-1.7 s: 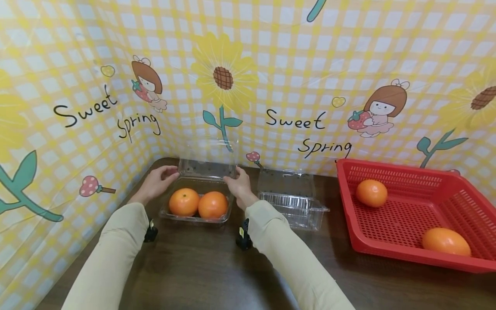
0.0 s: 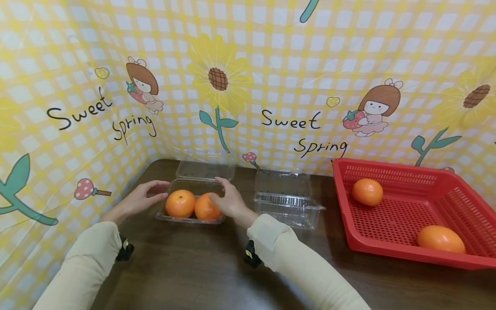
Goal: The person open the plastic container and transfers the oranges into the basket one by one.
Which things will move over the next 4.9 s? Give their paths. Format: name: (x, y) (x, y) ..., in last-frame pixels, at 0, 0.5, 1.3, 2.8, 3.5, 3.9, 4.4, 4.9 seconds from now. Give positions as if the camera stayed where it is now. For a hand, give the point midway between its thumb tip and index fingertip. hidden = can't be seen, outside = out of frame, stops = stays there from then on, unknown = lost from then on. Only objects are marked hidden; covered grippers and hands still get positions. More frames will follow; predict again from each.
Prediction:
right hand: (205, 185) (202, 191) (203, 192) (198, 199) (198, 202) stops

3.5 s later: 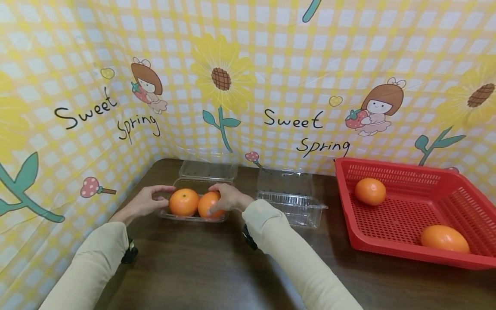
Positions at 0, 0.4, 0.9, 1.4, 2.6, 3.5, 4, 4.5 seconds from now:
orange: (211, 205) (211, 205) (211, 205) (211, 205) (210, 203) (211, 199) (212, 197) (226, 190)
right hand: (201, 200) (201, 200) (201, 201) (198, 200) (199, 198) (199, 193) (199, 192) (214, 184)

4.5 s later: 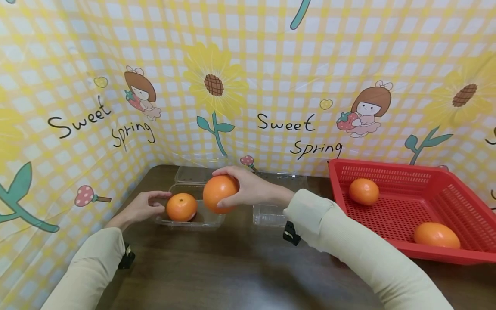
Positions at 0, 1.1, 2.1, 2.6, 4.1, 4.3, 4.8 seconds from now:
orange: (221, 194) (312, 170) (366, 181) (363, 192) (371, 229) stops
right hand: (208, 188) (301, 164) (355, 172) (350, 183) (350, 175) (350, 171) (336, 162)

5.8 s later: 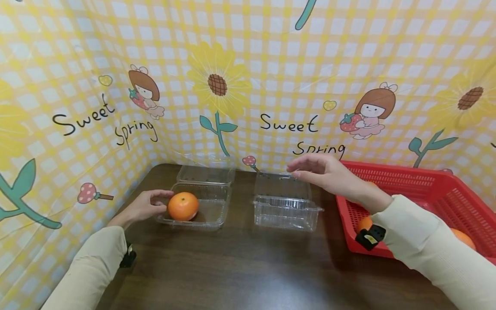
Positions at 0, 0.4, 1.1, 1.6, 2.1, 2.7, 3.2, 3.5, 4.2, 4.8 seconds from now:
right hand: (283, 171) (250, 173) (201, 174) (180, 174) (180, 172) (177, 185) (175, 193) (177, 197) stops

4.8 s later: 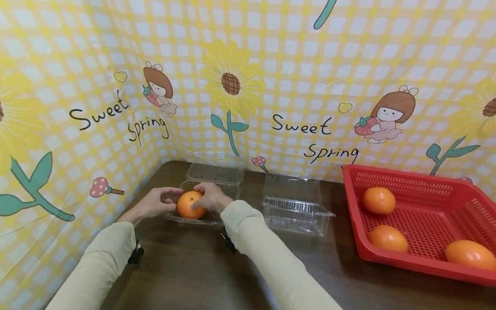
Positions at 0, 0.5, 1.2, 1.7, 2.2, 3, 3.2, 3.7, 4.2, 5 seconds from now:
orange: (192, 205) (193, 206) (194, 206) (195, 207) (195, 206) (198, 205) (199, 203) (202, 193) (213, 182) (247, 174)
right hand: (186, 198) (185, 198) (186, 201) (187, 202) (188, 202) (192, 200) (192, 197) (197, 187) (207, 176) (241, 168)

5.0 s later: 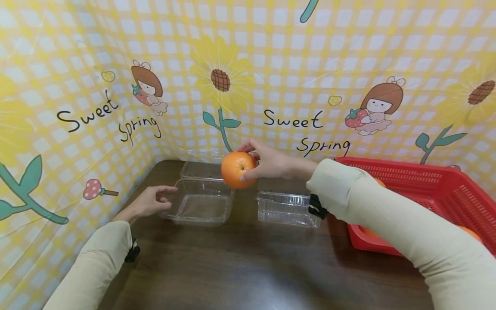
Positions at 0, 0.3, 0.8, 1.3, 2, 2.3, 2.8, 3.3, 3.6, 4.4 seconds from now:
orange: (239, 171) (263, 166) (305, 161) (349, 150) (396, 155) (406, 161) (410, 174) (407, 190) (406, 194) (389, 208)
right hand: (232, 165) (257, 161) (299, 157) (344, 148) (389, 150) (399, 156) (403, 167) (400, 183) (397, 187) unknown

